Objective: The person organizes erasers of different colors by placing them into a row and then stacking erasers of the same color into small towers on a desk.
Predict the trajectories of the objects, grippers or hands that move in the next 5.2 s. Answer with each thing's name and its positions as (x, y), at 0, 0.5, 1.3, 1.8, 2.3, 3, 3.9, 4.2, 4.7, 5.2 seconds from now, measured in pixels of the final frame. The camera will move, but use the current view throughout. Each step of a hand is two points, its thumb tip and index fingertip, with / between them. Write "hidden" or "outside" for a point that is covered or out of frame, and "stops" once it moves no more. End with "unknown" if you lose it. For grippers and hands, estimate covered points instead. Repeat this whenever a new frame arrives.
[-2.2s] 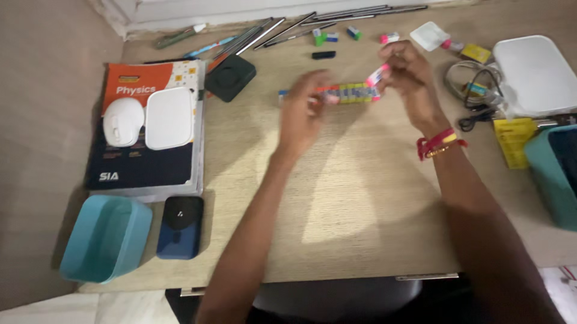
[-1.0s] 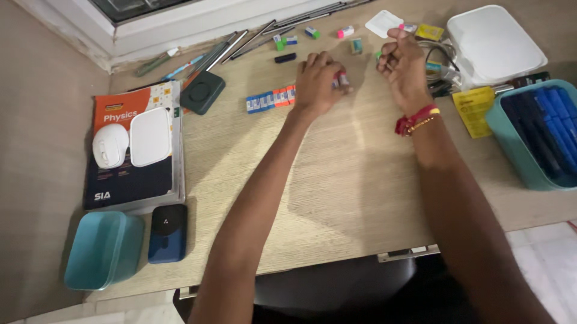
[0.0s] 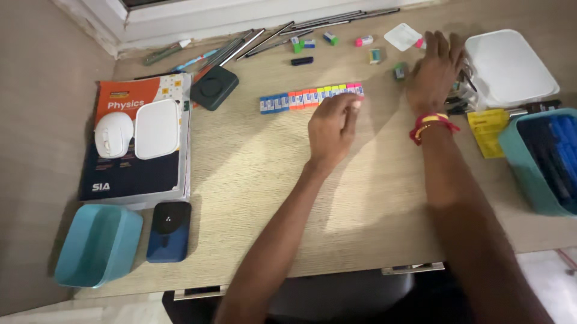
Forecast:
pink eraser: (421, 43) (393, 52) (356, 97) (370, 93) (366, 91) stops
pink eraser: (363, 40) (363, 40) (363, 40) (363, 40) (363, 40) (363, 40) (363, 40) (368, 47) (382, 64) (352, 104)
left hand: (356, 106)/(354, 98) (337, 96)/(335, 81) (365, 113)/(351, 87) (377, 108)/(365, 83) (368, 107)/(364, 86) (370, 104)/(370, 81) (362, 46)/(361, 29) (365, 42)/(370, 28) (374, 70)/(374, 60) (340, 110)/(347, 95)
right hand: (418, 66)/(428, 35) (398, 56)/(401, 51) (389, 77)/(371, 82) (423, 68)/(408, 76) (429, 67)/(415, 70) (421, 67)/(409, 69) (412, 61)/(404, 67) (412, 59)/(406, 64) (389, 74)/(367, 80) (366, 97)/(345, 96)

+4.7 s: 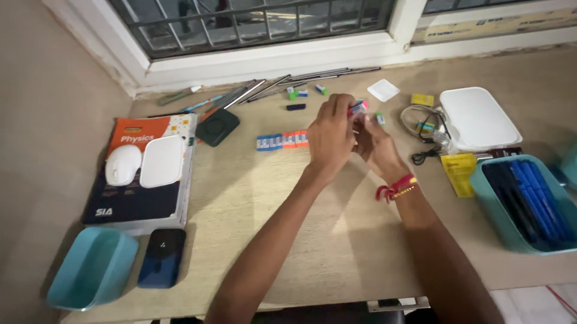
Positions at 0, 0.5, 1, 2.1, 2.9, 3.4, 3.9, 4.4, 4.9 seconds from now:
pink eraser: (358, 108) (336, 140) (377, 117) (360, 134) (351, 146) (351, 144) (374, 138) (362, 131) (363, 133)
left hand: (353, 113)/(352, 105) (326, 144)/(330, 132) (317, 154)/(318, 140) (316, 156)/(317, 142) (345, 157)/(348, 135) (357, 155)/(350, 135) (375, 150)/(372, 127) (363, 142)/(358, 128) (361, 145)/(361, 124)
right hand: (369, 117)/(350, 121) (349, 135)/(331, 134) (375, 127)/(376, 109) (363, 146)/(361, 124) (357, 160)/(364, 132) (359, 154)/(366, 131) (406, 112)/(406, 111) (404, 110)/(403, 107) (401, 110)/(402, 106)

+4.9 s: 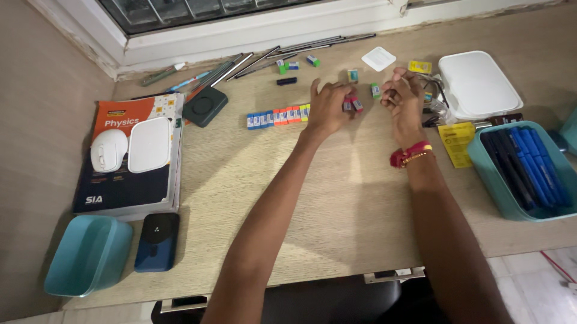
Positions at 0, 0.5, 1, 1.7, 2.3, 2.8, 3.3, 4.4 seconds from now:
green eraser: (313, 60) (313, 60) (313, 60) (313, 60) (313, 60) (317, 61) (343, 52) (330, 104)
left hand: (354, 117)/(354, 94) (360, 115)/(354, 98) (354, 113)/(351, 99) (347, 94)/(336, 74) (289, 72)/(279, 56) (316, 66)/(320, 53) (350, 58)/(342, 59) (299, 136)/(291, 111)
right hand: (396, 77)/(397, 73) (395, 76)/(395, 73) (395, 77)/(396, 74) (384, 83)/(383, 80) (382, 82)/(381, 80) (382, 85)/(381, 80) (380, 80)/(387, 69) (326, 119)/(330, 90)

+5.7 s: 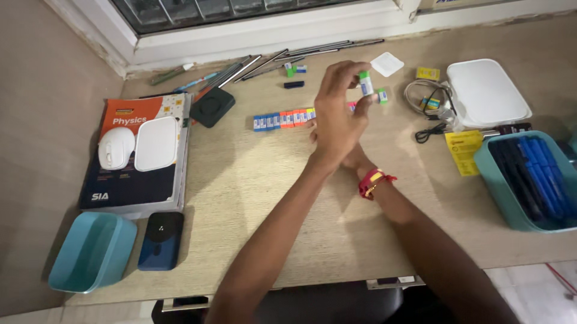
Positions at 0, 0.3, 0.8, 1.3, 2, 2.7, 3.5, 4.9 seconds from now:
green eraser: (365, 83) (385, 80) hidden hidden (371, 98) (369, 104) stops
green eraser: (299, 69) (299, 69) (299, 69) (299, 69) (299, 69) (299, 69) (299, 69) (345, 42)
left hand: (375, 98)/(368, 65) (389, 94)/(386, 67) (373, 103)/(374, 90) (368, 105)/(369, 92) (366, 104)/(371, 94) (352, 81)/(350, 63) (290, 68)/(291, 63) (348, 58)/(340, 27)
right hand: (318, 132)/(316, 121) (315, 128)/(309, 127) (311, 131)/(308, 126) (310, 134)/(307, 127) (310, 133)/(307, 127) (324, 136)/(327, 133) (311, 123)/(307, 128) (310, 124)/(305, 124)

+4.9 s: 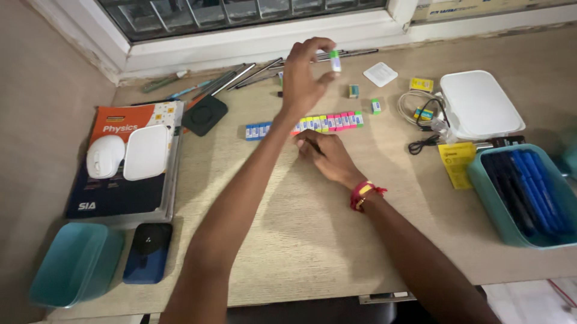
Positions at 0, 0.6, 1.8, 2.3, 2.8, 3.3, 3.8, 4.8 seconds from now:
green eraser: (335, 61) (302, 137) (366, 114) (367, 123) stops
left hand: (338, 77)/(330, 48) (302, 149)/(294, 124) (294, 155)/(287, 136) (290, 155)/(288, 140) (291, 155)/(291, 141) (292, 157)/(293, 142) (289, 155)/(290, 140) (290, 152)/(290, 141)
right hand: (300, 142)/(296, 141) (310, 145)/(306, 135) (367, 127)/(369, 101) (373, 133)/(370, 110) (376, 133)/(368, 109) (369, 132)/(364, 103) (368, 134)/(371, 93) (380, 128)/(378, 94)

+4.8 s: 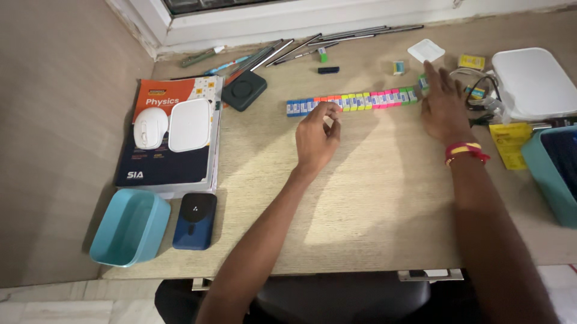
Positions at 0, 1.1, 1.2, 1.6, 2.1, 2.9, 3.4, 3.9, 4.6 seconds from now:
green eraser: (423, 84) (353, 110) (345, 105) (311, 85) (354, 121) (425, 94) (420, 94) (421, 95) (403, 99)
left hand: (337, 122)/(338, 110) (355, 121)/(346, 106) (345, 115)/(336, 94) (316, 97)/(301, 74) (357, 131)/(349, 109) (346, 121)/(341, 108) (346, 123)/(342, 110) (357, 132)/(357, 129) (353, 131)/(347, 129)
right hand: (428, 101)/(431, 64) (355, 124)/(364, 92) (356, 124)/(372, 89) (368, 113)/(386, 80) (357, 133)/(353, 106) (431, 104)/(430, 88) (421, 106)/(423, 92) (422, 104)/(426, 90) (318, 58)/(333, 62)

